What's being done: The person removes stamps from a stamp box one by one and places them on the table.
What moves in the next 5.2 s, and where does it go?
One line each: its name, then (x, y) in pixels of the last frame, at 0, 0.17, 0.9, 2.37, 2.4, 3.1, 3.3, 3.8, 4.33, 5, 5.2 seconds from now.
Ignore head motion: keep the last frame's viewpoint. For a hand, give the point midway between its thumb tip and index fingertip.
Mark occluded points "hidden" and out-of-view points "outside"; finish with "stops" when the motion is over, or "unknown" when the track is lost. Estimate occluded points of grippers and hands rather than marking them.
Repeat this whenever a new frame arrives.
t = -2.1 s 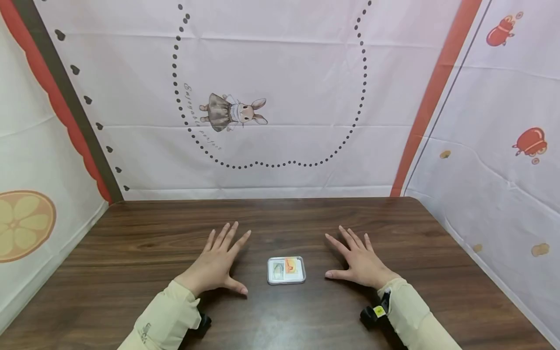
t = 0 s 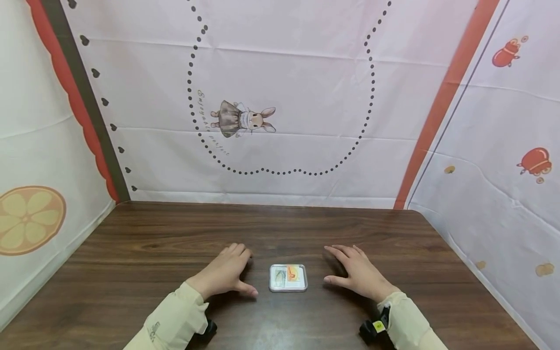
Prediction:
left hand: (251, 278) (252, 278) (258, 280) (261, 280) (261, 280) (263, 280) (264, 280) stops
right hand: (321, 264) (321, 265) (320, 267) (320, 269) (319, 270) (320, 272) (320, 272) (319, 272) (317, 273) stops

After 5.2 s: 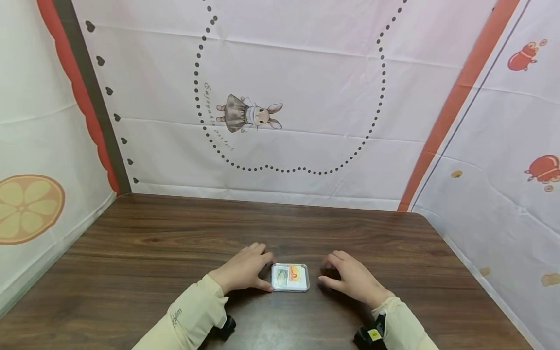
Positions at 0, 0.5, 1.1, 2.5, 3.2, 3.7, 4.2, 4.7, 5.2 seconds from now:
right hand: (318, 275) (315, 276) (309, 276) (301, 274) (296, 279) stops

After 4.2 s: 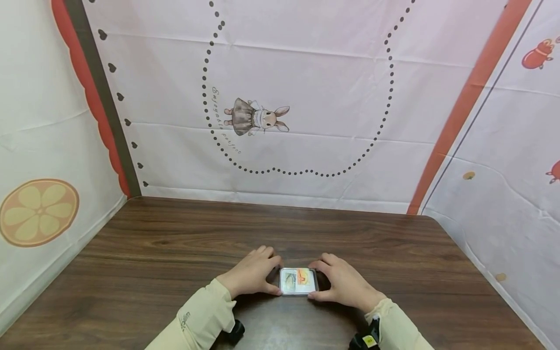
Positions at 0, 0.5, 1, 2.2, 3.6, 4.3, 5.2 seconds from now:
clear plastic stamp box lid: (298, 281) (299, 281) (300, 280) (304, 280) (309, 279) (311, 279) (315, 277)
right hand: (304, 284) (304, 284) (305, 284) (309, 284) (314, 282) (316, 281) (319, 280)

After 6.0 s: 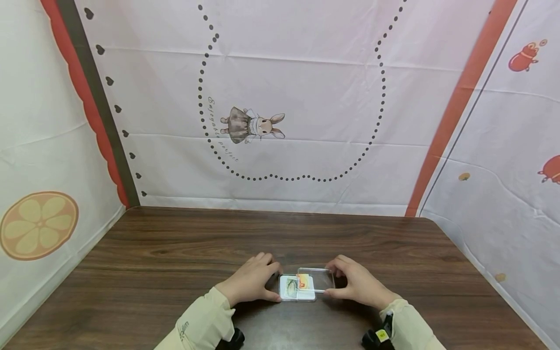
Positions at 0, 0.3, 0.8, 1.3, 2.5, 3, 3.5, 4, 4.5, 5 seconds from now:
clear plastic stamp box lid: (316, 280) (317, 280) (318, 278) (319, 278) (326, 273) (327, 273) (328, 273) (329, 273) stops
right hand: (321, 283) (321, 283) (323, 282) (324, 281) (331, 278) (332, 277) (333, 276) (335, 276) stops

